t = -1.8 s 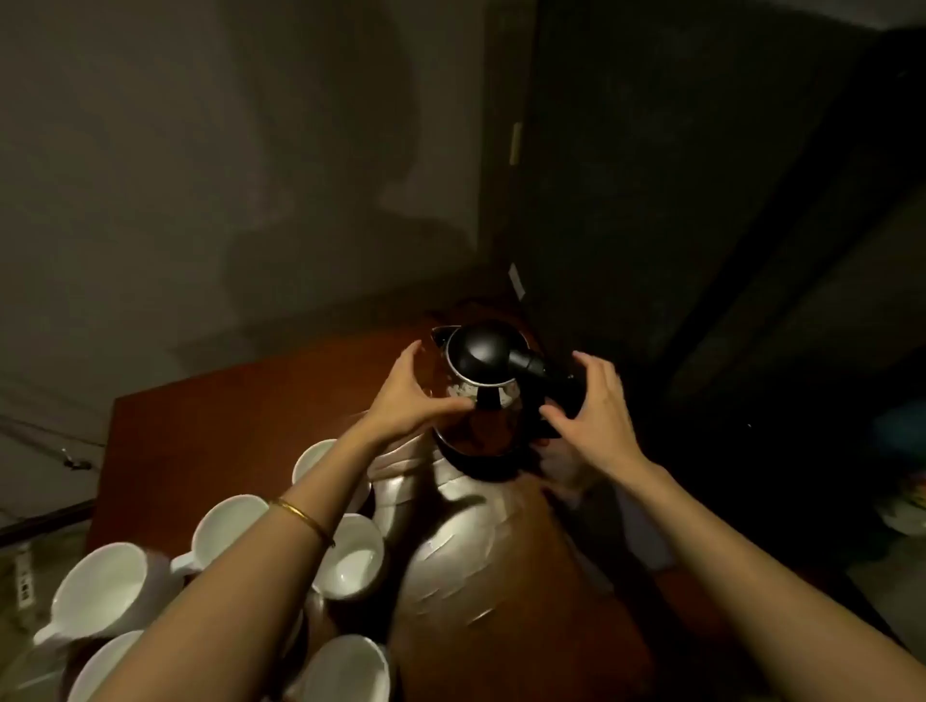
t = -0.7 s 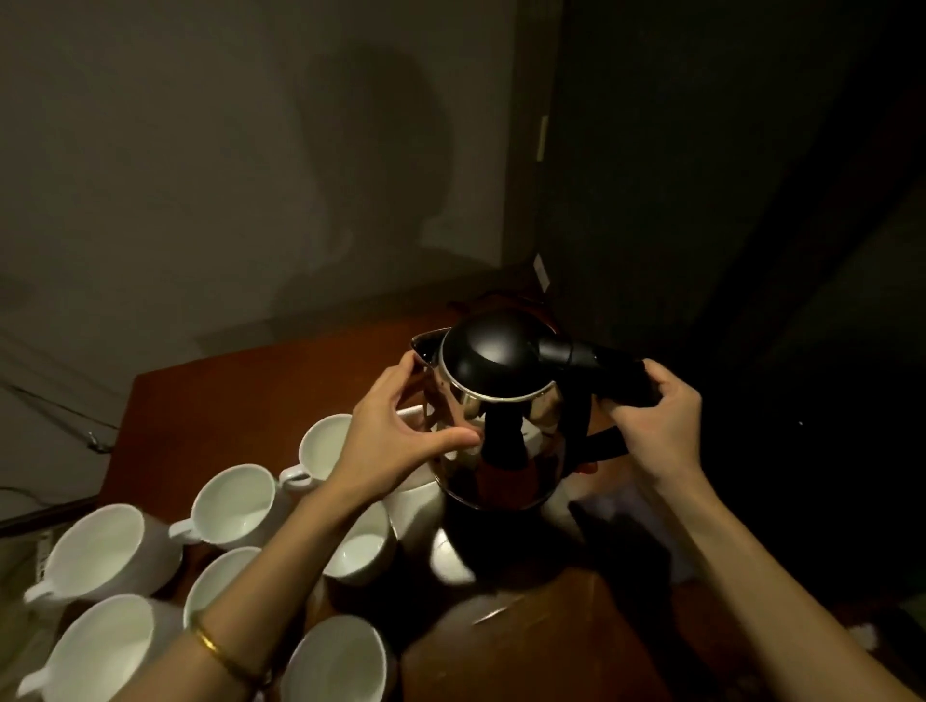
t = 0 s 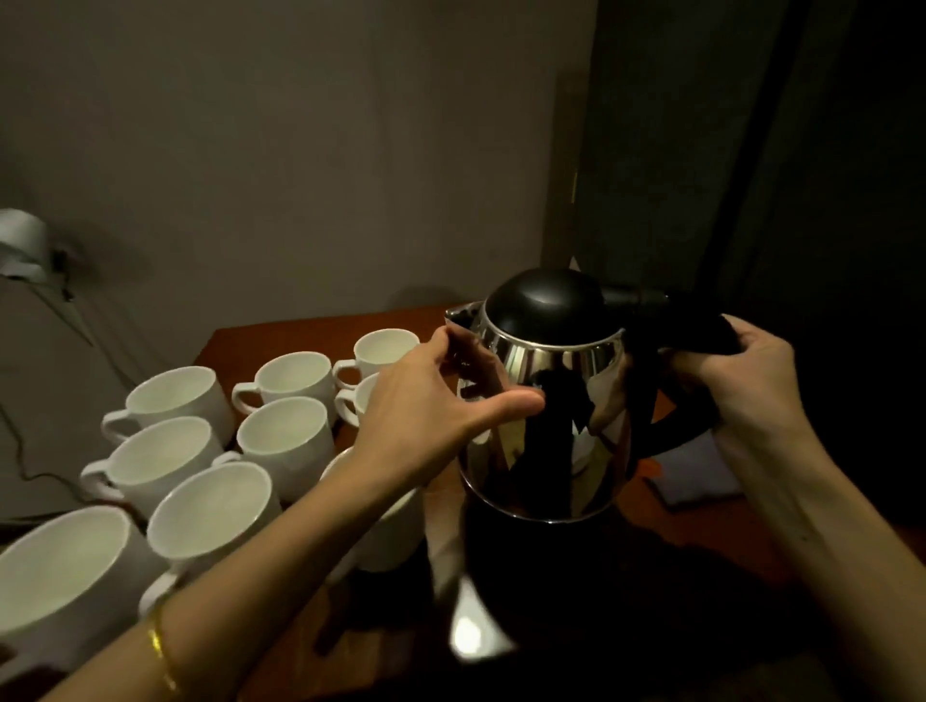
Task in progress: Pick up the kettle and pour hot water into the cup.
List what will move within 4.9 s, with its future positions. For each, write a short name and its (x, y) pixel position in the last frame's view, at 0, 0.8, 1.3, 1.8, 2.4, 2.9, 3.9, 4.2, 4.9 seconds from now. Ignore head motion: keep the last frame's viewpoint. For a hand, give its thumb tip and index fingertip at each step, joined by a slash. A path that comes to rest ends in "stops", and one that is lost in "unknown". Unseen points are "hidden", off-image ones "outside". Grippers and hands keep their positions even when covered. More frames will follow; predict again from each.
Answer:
steel electric kettle with black lid and handle: (550, 397) (551, 456) (549, 457) (550, 454) (548, 448) (549, 448) (534, 443) stops
white ceramic mug: (379, 518) (379, 518) (379, 518) (379, 518) (376, 504) (397, 500) (387, 498) stops
left hand: (543, 404)/(504, 344) (545, 473)/(509, 420) (532, 476)/(510, 419) (426, 499)/(401, 451) (346, 516)/(348, 543) (351, 501)/(369, 542) (339, 505)/(356, 535) (337, 510)/(352, 543) (323, 506)/(336, 551)
right hand: (643, 348)/(657, 317) (648, 412)/(657, 398) (646, 404)/(653, 384) (653, 382)/(656, 387) (657, 395)/(660, 391) (640, 361)/(649, 366) (602, 336)/(603, 332) (596, 334)/(595, 329) (589, 332)/(590, 327)

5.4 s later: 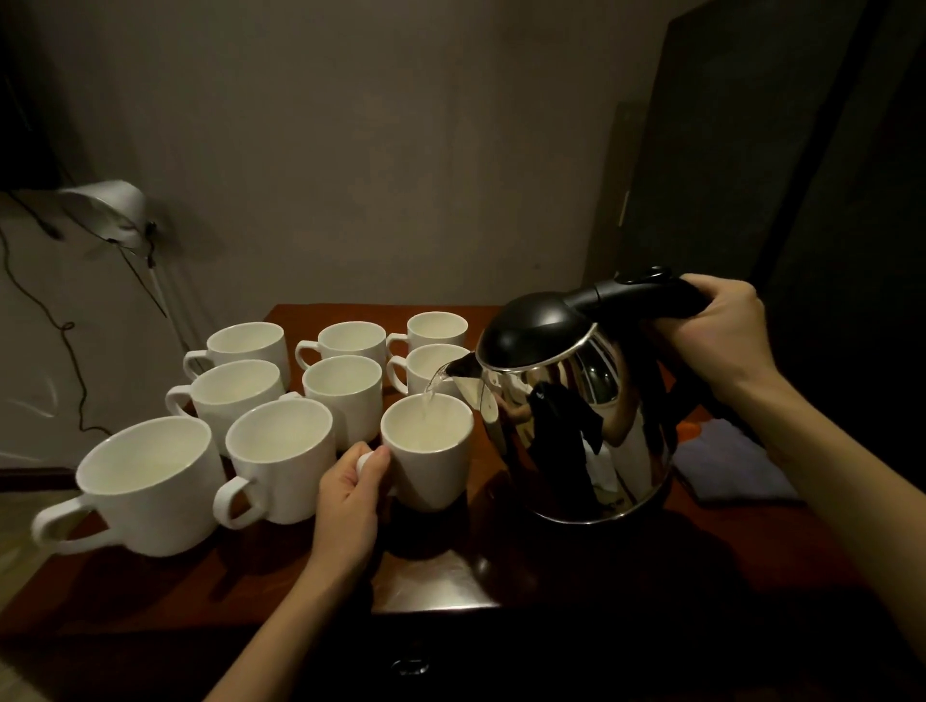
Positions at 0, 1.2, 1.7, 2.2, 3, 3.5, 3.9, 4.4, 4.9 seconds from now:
left hand: (381, 443)/(381, 479) (381, 443)/(382, 471) (380, 442)/(381, 471) (381, 443)/(392, 455) (377, 443)/(387, 466) (379, 441)/(387, 462) (378, 442)/(387, 458) (381, 441)/(392, 457) (376, 441)/(389, 464)
right hand: (641, 312)/(640, 306) (636, 308)/(639, 300) (632, 307)/(636, 303) stops

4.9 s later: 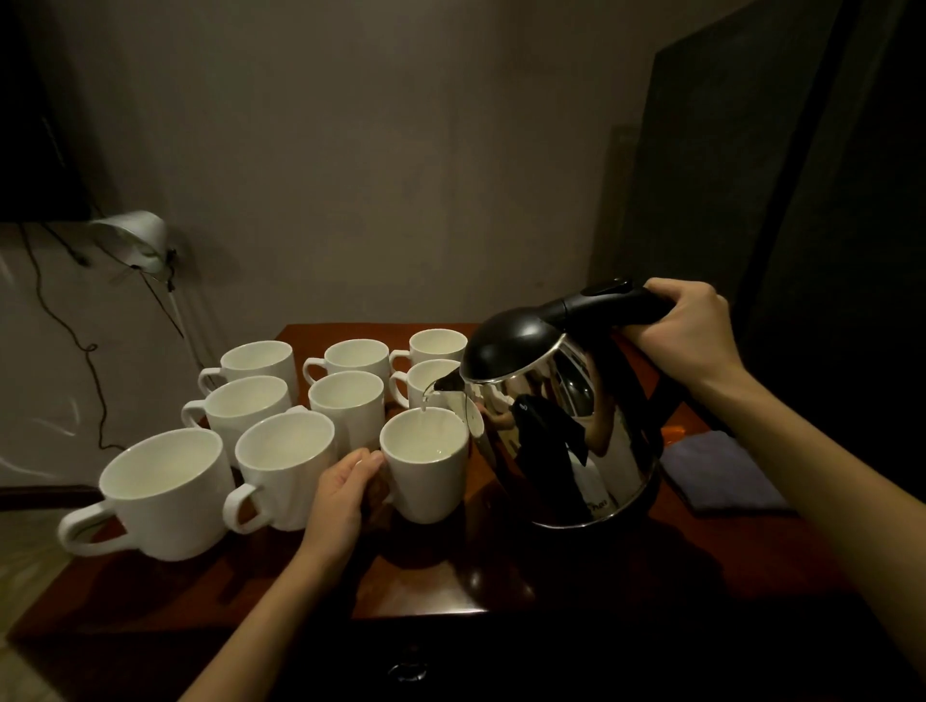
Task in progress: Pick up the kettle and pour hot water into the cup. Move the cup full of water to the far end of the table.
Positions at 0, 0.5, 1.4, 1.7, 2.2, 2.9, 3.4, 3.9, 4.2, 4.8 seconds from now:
steel electric kettle with black lid and handle: (557, 417) (556, 417) (557, 418) (565, 421) (589, 429) (582, 406) stops
white ceramic mug: (425, 463) (425, 463) (425, 463) (427, 463) (455, 455) (480, 388) (487, 329) (358, 270) (305, 264) (305, 311)
left hand: (377, 451)/(389, 473) (377, 450)/(387, 474) (379, 451)/(387, 473) (376, 455)/(394, 480) (404, 451)/(427, 469) (423, 380)/(451, 380) (429, 309)/(449, 324) (311, 249)/(312, 261) (260, 249)/(260, 259) (276, 306)/(280, 308)
right hand: (612, 321)/(613, 309) (608, 319)/(611, 310) (610, 319)/(612, 313) (627, 328)/(634, 326) (686, 357)/(690, 359) (698, 398)/(698, 373) (550, 303)/(581, 245) (347, 282)/(372, 238) (292, 273)/(315, 240) (301, 322)/(309, 294)

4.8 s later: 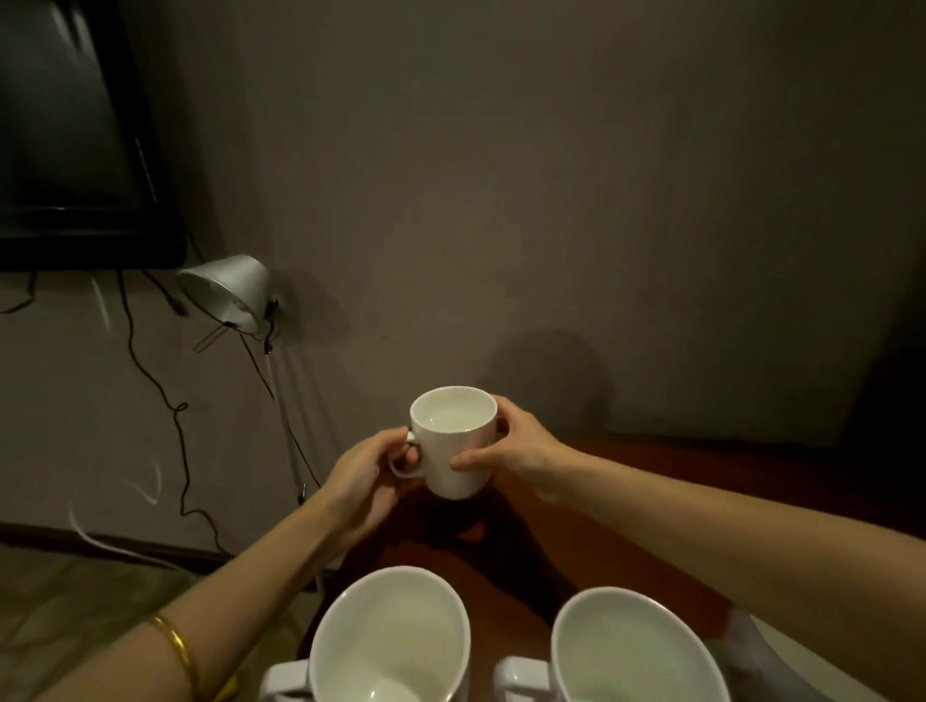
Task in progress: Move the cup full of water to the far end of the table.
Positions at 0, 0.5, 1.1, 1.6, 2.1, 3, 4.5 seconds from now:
white ceramic mug: (454, 440) (428, 443) (434, 464) stops
left hand: (409, 429)/(417, 441) (385, 436)/(400, 456) (477, 484)/(472, 452) unknown
right hand: (450, 469)/(460, 406) (432, 467)/(441, 413) (498, 475)/(517, 396) unknown

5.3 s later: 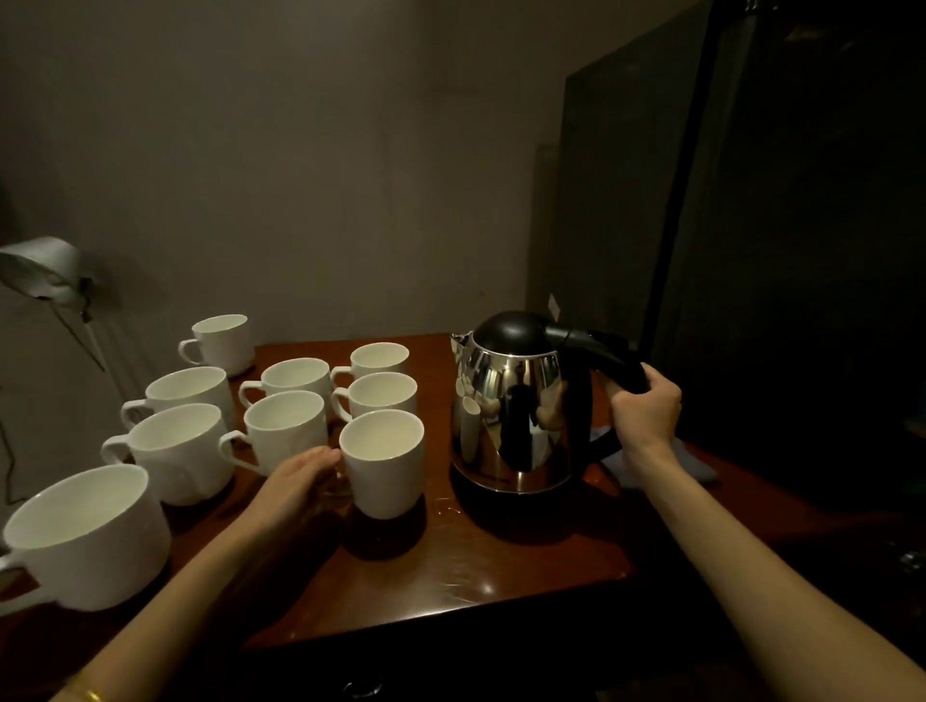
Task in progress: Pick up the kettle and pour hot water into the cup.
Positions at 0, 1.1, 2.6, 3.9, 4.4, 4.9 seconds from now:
steel electric kettle with black lid and handle: (518, 405) (503, 406) (504, 403) (494, 405) stops
left hand: (342, 446)/(356, 469) (332, 454)/(330, 488) stops
right hand: (607, 377)/(604, 377) (540, 316)/(542, 308) (540, 314)/(539, 306) (524, 311)/(523, 303) stops

